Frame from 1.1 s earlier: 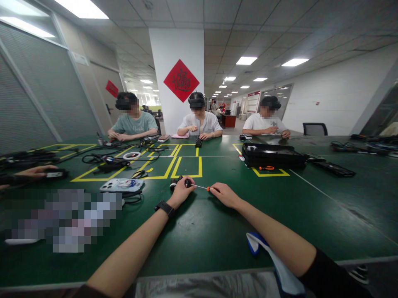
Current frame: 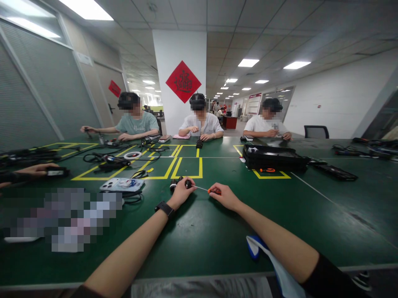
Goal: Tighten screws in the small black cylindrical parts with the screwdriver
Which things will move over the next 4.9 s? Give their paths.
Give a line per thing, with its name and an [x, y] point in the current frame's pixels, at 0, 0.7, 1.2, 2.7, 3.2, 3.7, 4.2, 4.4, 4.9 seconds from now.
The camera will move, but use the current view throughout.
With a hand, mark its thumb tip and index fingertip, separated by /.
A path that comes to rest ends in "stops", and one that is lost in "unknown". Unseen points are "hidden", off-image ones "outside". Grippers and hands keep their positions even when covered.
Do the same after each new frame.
right hand: [212, 194]/[210, 192] [212, 194]/[210, 191] [212, 194]/[210, 191] [217, 189]/[214, 192] [218, 188]/[215, 188] [216, 192]/[214, 185] [215, 194]/[215, 190] [214, 190]/[212, 187] [213, 192]/[212, 189]

